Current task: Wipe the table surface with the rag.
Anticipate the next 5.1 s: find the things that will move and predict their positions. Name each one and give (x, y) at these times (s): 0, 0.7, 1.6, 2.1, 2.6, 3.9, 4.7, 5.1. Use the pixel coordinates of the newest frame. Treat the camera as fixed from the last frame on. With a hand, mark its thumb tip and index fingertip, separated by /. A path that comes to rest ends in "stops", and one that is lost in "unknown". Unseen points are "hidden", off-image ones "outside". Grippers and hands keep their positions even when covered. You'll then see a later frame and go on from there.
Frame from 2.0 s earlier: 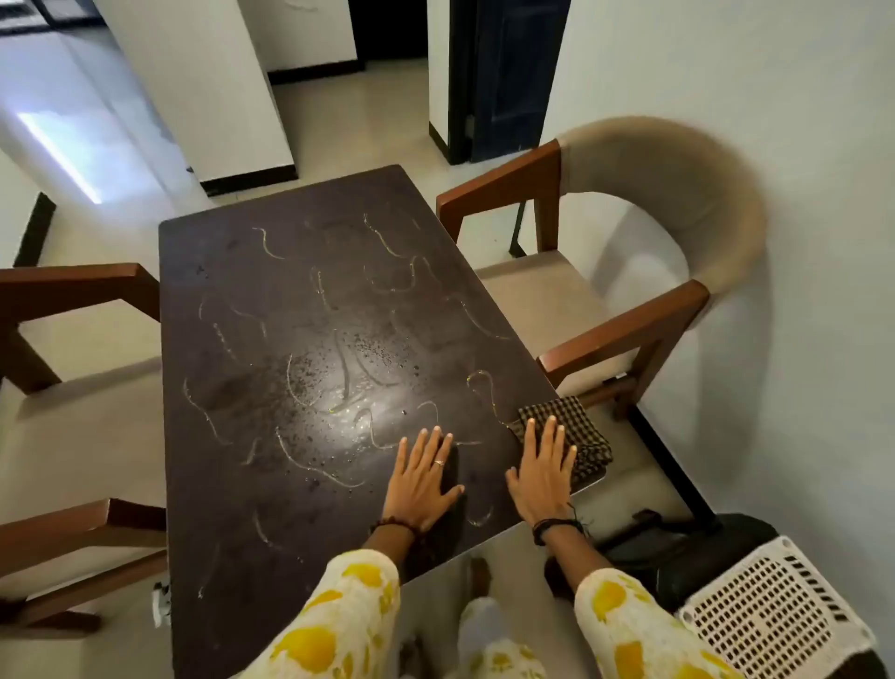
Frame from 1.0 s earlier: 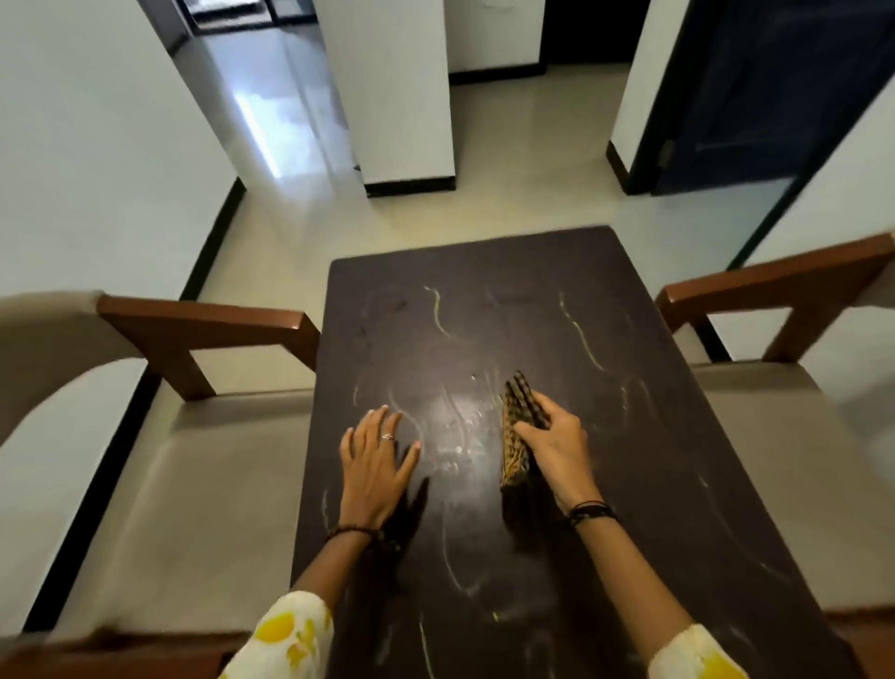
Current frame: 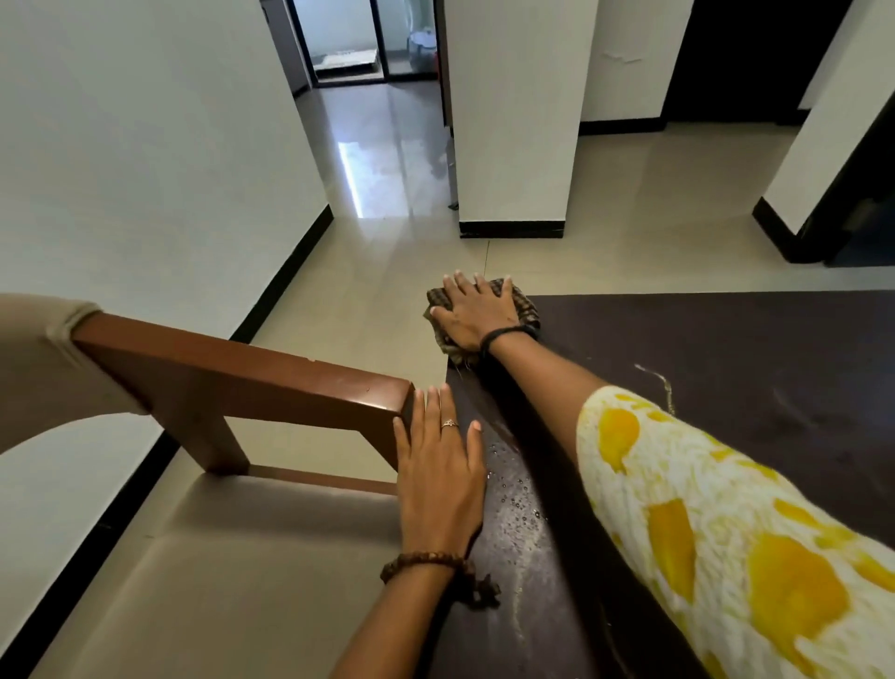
brown checkered rag: (480, 316) (520, 334) (556, 378) outside (677, 323) outside outside outside
left hand: (475, 428)/(439, 373) (479, 418)/(439, 360) (499, 419)/(470, 360) (620, 408)/(594, 359) (622, 410)/(587, 359) (852, 419)/(808, 369) (851, 416)/(839, 365) (845, 419)/(817, 366)
right hand: (435, 304)/(447, 273) (457, 327)/(478, 284) (499, 373)/(513, 321) (821, 350)/(845, 314) (626, 308)/(629, 277) outside (891, 296)/(868, 264) outside

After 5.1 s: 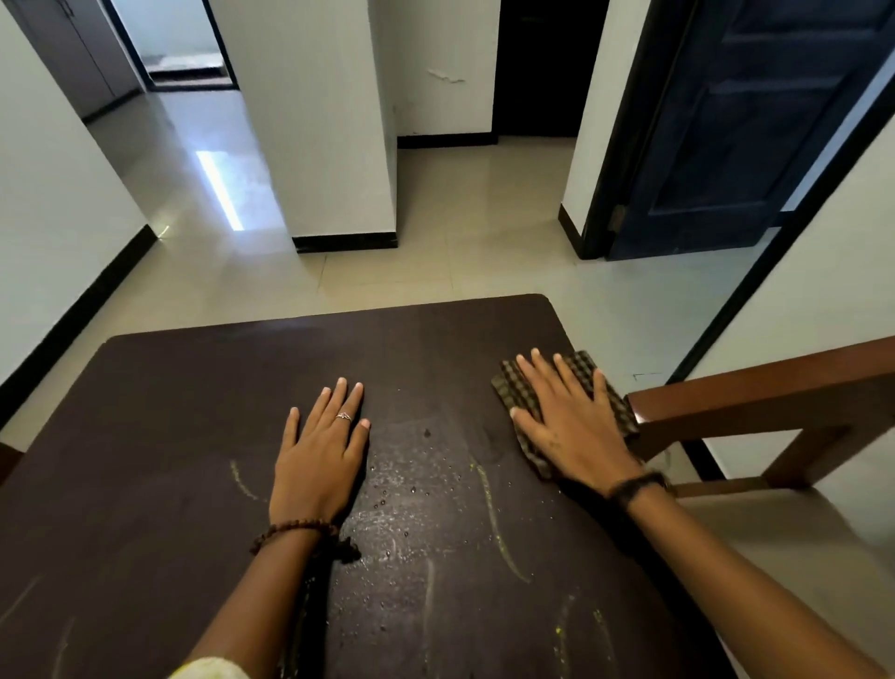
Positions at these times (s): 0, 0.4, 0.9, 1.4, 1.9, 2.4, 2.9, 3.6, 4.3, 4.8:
brown checkered rag: (564, 409) (543, 351) (582, 450) (602, 482) (316, 482) (517, 485) (281, 529) (126, 536) (60, 464) (66, 598)
left hand: (363, 416)/(355, 375) (362, 418)/(356, 377) (361, 420)/(354, 382) (231, 527)/(207, 464) (174, 560)/(154, 498) (168, 555)/(146, 499) (72, 562)/(101, 510) outside outside outside
right hand: (511, 399)/(522, 348) (500, 344)/(510, 307) (525, 431)/(542, 379) (552, 453)/(585, 409) (257, 481)/(283, 419) (464, 457)/(504, 413) (220, 533)/(237, 464) (34, 560)/(75, 480) outside/(10, 424) outside/(21, 546)

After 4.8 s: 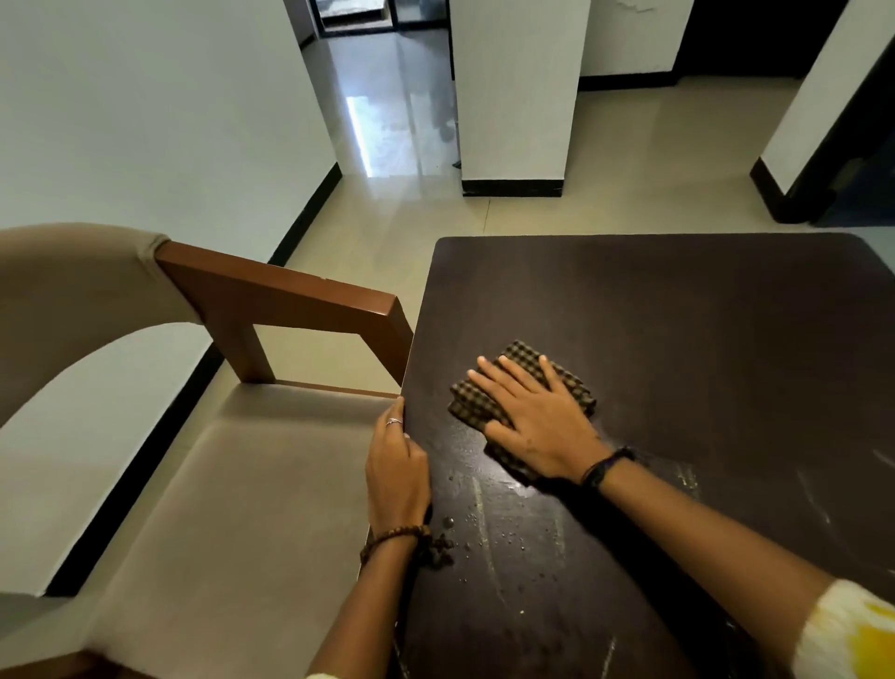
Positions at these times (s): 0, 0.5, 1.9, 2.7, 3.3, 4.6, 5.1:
brown checkered rag: (522, 400) (450, 388) (590, 383) outside (781, 424) (865, 534) outside
left hand: (406, 422)/(405, 391) (394, 409)/(371, 383) (435, 407)/(408, 374) (697, 480)/(661, 413) (684, 487)/(684, 424) (785, 541)/(746, 476) (473, 596)/(453, 548)
right hand: (488, 419)/(470, 365) (402, 410)/(393, 372) (539, 379)/(549, 338) (866, 408)/(879, 369) (735, 430)/(727, 379) (784, 536)/(800, 476) outside

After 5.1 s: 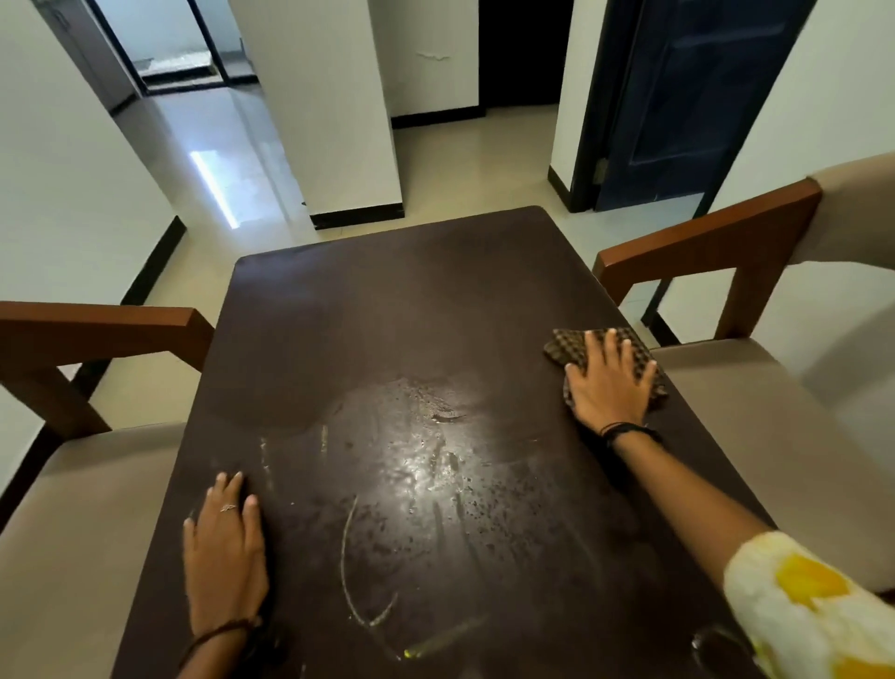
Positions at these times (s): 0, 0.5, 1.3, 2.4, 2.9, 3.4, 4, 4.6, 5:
brown checkered rag: (604, 368) (393, 384) (368, 423) (228, 388) (203, 472) (202, 471) (427, 406) (286, 464) (532, 395)
left hand: (254, 499)/(242, 474) (258, 499)/(240, 463) (176, 548)/(141, 513) (163, 567)/(160, 523) (158, 567)/(140, 522) (152, 569)/(148, 529) (160, 563)/(153, 524) (173, 567)/(160, 514) (472, 507)/(451, 454)
right hand: (573, 361)/(593, 331) (352, 392)/(363, 353) (324, 423)/(348, 384) (184, 410)/(184, 382) (178, 506)/(156, 477) (167, 509)/(146, 475) (391, 417)/(397, 379) (238, 503)/(236, 453) (499, 413)/(490, 370)

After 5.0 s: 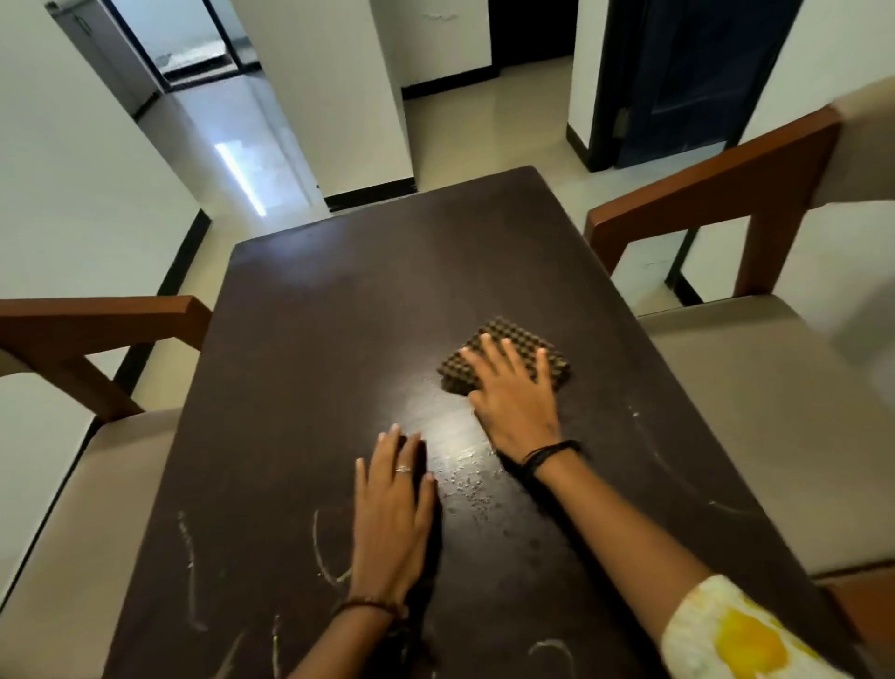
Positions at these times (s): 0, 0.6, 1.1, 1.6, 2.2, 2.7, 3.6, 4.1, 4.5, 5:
brown checkered rag: (503, 364) (592, 401) (638, 365) (650, 372) (681, 462) (499, 442) (398, 485) (196, 477) (188, 548) (166, 548)
left hand: (429, 475)/(417, 425) (521, 450)/(497, 412) (528, 451)/(498, 412) (520, 454)/(496, 415) (445, 515)/(429, 468) (227, 631)/(235, 580) outside/(127, 651) outside/(117, 647) outside/(106, 650) outside/(107, 650)
right hand: (470, 384)/(462, 341) (565, 446)/(550, 410) (610, 395)/(596, 355) (611, 396)/(606, 351) (628, 481)/(633, 401) (441, 447)/(482, 404) (346, 497)/(379, 448) (153, 524)/(160, 475) (156, 607)/(151, 554) (119, 613)/(127, 566)

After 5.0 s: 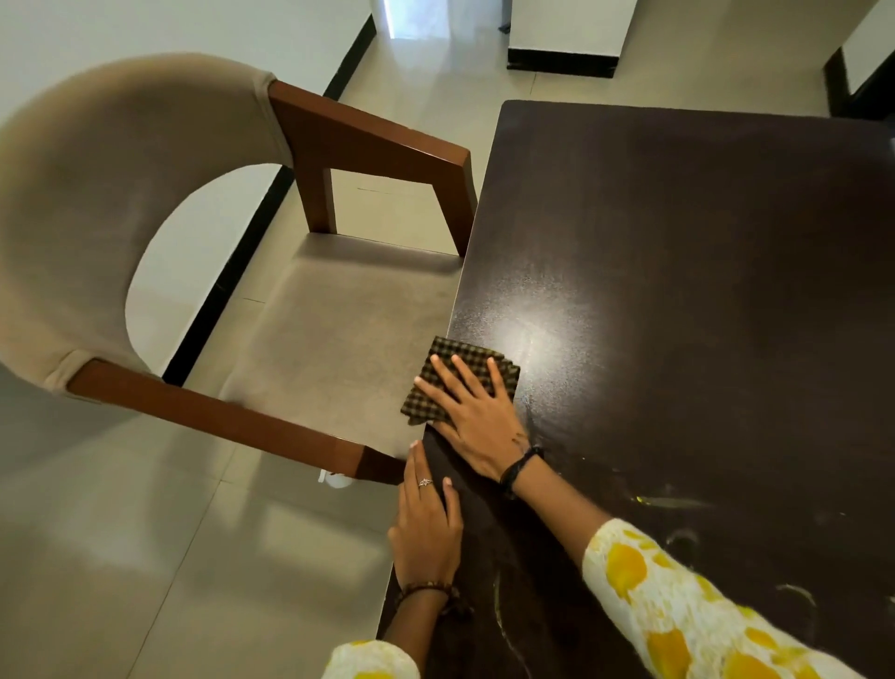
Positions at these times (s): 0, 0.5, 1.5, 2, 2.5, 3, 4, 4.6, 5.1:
brown checkered rag: (461, 385) (622, 412) (860, 467) (701, 454) outside outside outside outside (670, 517)
left hand: (451, 479)/(422, 440) (447, 478)/(419, 441) (654, 562)/(661, 517) (702, 579)/(683, 532) (704, 584)/(691, 531) (703, 581)/(690, 530) (707, 586)/(690, 533) (618, 602)/(599, 541) (552, 597)/(548, 552)
right hand: (432, 419)/(423, 384) (589, 438)/(587, 395) (811, 479)/(816, 427) (663, 482)/(654, 436) outside outside outside outside (622, 558)/(631, 505)

